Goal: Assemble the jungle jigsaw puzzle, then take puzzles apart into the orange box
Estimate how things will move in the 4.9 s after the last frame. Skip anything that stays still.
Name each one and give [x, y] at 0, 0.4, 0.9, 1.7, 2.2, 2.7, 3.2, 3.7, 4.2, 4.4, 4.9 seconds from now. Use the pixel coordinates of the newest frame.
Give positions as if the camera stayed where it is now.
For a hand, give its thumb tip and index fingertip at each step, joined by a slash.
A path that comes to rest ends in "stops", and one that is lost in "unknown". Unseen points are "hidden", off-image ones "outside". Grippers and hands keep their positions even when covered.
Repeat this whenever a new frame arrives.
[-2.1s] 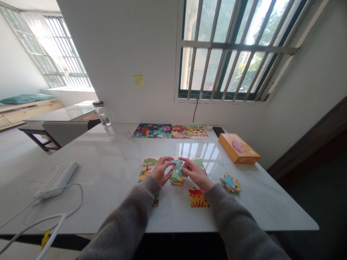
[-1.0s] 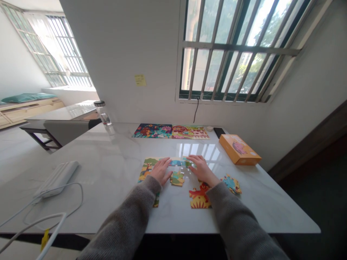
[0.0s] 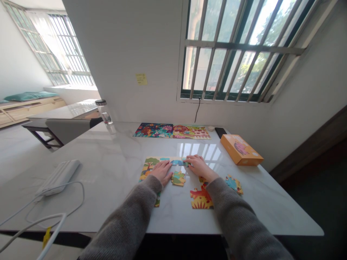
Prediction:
left hand: [172, 172]/[173, 164] [172, 173]/[172, 164] [177, 171]/[178, 166] [183, 170]/[185, 165] [183, 171]/[184, 165] [183, 171]/[184, 165] [183, 171]/[184, 165] [182, 170]/[184, 164] [180, 172]/[182, 165] [174, 184]/[182, 172] [175, 181]/[180, 171]
right hand: [190, 165]/[184, 162] [190, 165]/[182, 162] [190, 168]/[182, 162] [197, 161]/[193, 158] [195, 160]/[191, 158] [192, 159]/[190, 157] [191, 159]/[191, 159] [189, 170]/[188, 162] [196, 161]/[193, 158] stops

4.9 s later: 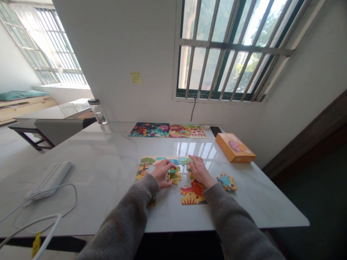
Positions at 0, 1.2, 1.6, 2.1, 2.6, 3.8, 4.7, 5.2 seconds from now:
green edge puzzle piece: [174, 174] [173, 171] [160, 195] [158, 198] [158, 198] [162, 199] stops
left hand: [170, 180]/[175, 170] [163, 174]/[169, 168] [147, 195]/[155, 193] [148, 199]/[153, 199] [150, 200]/[155, 199] [153, 198]/[158, 194] [169, 185]/[174, 173] [169, 183]/[172, 177]
right hand: [191, 161]/[187, 156] [177, 178]/[177, 165] [165, 204]/[164, 187] [164, 206]/[161, 195] [164, 205]/[160, 197] [177, 184]/[173, 174] [178, 183]/[170, 165] [176, 182]/[173, 166]

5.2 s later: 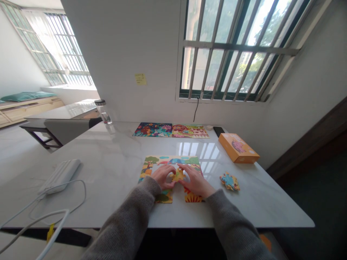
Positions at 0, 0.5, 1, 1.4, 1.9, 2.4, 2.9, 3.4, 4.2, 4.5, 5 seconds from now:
yellow edge puzzle piece: [178, 176] [179, 190] [177, 194] [179, 194] [179, 194] [179, 193] hidden hidden hidden hidden hidden
jungle puzzle border: hidden hidden hidden [171, 179] [171, 179] [171, 179] [173, 178] [175, 170] stops
stack of puzzle pieces with blue top: [230, 182] [230, 182] [230, 182] [230, 182] [230, 182] [230, 182] [230, 182] [230, 182] [226, 181] [227, 180] [193, 185]
left hand: [173, 182]/[175, 176] [166, 184]/[171, 184] [170, 197]/[171, 197] [171, 201]/[172, 195] [172, 201]/[175, 195] [144, 199]/[145, 183] [142, 197]/[144, 186] [148, 187]/[150, 179] [147, 184]/[149, 177] [147, 185]/[149, 177] [163, 184]/[166, 180]
right hand: [180, 181]/[177, 165] [181, 198]/[178, 185] [181, 203]/[176, 195] [190, 196]/[184, 195] [191, 205]/[183, 198] [198, 203]/[191, 194] [207, 198]/[198, 194] [208, 188]/[200, 185] [220, 181]/[219, 172] [221, 177]/[220, 172] [188, 184]/[185, 168]

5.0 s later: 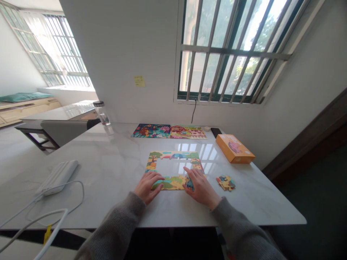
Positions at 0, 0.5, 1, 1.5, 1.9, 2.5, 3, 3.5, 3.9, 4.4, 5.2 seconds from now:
stack of puzzle pieces with blue top: [190, 184] [175, 190] [175, 206] [179, 206] [179, 206] [179, 206] [179, 206] [179, 206] [177, 207] [178, 202] [177, 201]
small stack of yellow puzzle pieces: [226, 183] [226, 183] [226, 183] [222, 182] [219, 181] [210, 178] [176, 173] [176, 194] [177, 202] [177, 199] [177, 197]
left hand: [161, 184]/[164, 181] [173, 193]/[173, 182] [173, 214]/[173, 198] [173, 207]/[173, 196] [170, 199]/[173, 193] [173, 190]/[174, 191] [176, 177]/[173, 167] [174, 198]/[174, 186] [177, 221]/[178, 191] [174, 211]/[174, 192] [170, 204]/[176, 195]
right hand: [185, 184]/[183, 168] [173, 193]/[170, 170] [170, 216]/[167, 185] [214, 180]/[210, 172] [214, 178]/[216, 179] [209, 173]/[207, 178] [181, 171]/[176, 163] [181, 193]/[175, 187] [185, 201]/[180, 189] [185, 213]/[179, 188] [186, 206]/[178, 192]

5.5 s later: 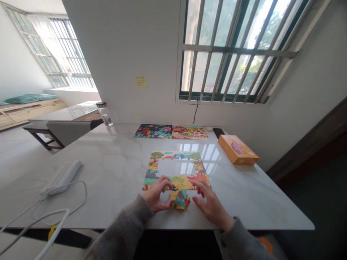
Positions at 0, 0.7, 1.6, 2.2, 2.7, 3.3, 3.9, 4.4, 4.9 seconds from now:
yellow and navy puzzle piece: [177, 194] [180, 163] [179, 164] [178, 164] [179, 166] [180, 167] [183, 173] [176, 167] [175, 172]
left hand: [169, 200]/[172, 191] [176, 173]/[175, 168] [173, 172]/[175, 164] [173, 171]/[175, 165] [174, 172]/[176, 165] [175, 172]/[176, 170] [176, 175]/[177, 172] [171, 174]/[174, 168] [169, 175]/[173, 168]
right hand: [194, 196]/[190, 182] [185, 159]/[184, 157] [197, 157]/[193, 156] [182, 172]/[182, 158] [182, 171]/[181, 159] [183, 167]/[180, 160] [185, 165]/[183, 159] [182, 171]/[179, 162] [180, 177]/[176, 167]

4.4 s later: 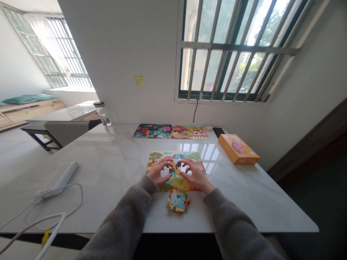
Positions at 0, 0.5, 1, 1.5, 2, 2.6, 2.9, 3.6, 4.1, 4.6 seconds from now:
light blue puzzle piece: [179, 200] [179, 200] [179, 200] [179, 200] [179, 200] [180, 201] [180, 192] [172, 167] [176, 170] [173, 166]
left hand: [170, 176]/[173, 169] [168, 176]/[172, 169] [166, 177]/[168, 175] [169, 179]/[170, 178] [170, 179]/[171, 180] [169, 179]/[172, 179] [169, 171]/[171, 173] [169, 167]/[164, 167] [171, 180]/[174, 171] [169, 175]/[168, 171]
right hand: [181, 172]/[178, 162] [179, 178]/[175, 168] [175, 177]/[171, 174] [176, 176]/[171, 175] [184, 173]/[177, 172] [181, 214]/[179, 200] [181, 201]/[181, 186] [177, 167]/[177, 156] [180, 167]/[180, 166] [182, 168]/[179, 161]

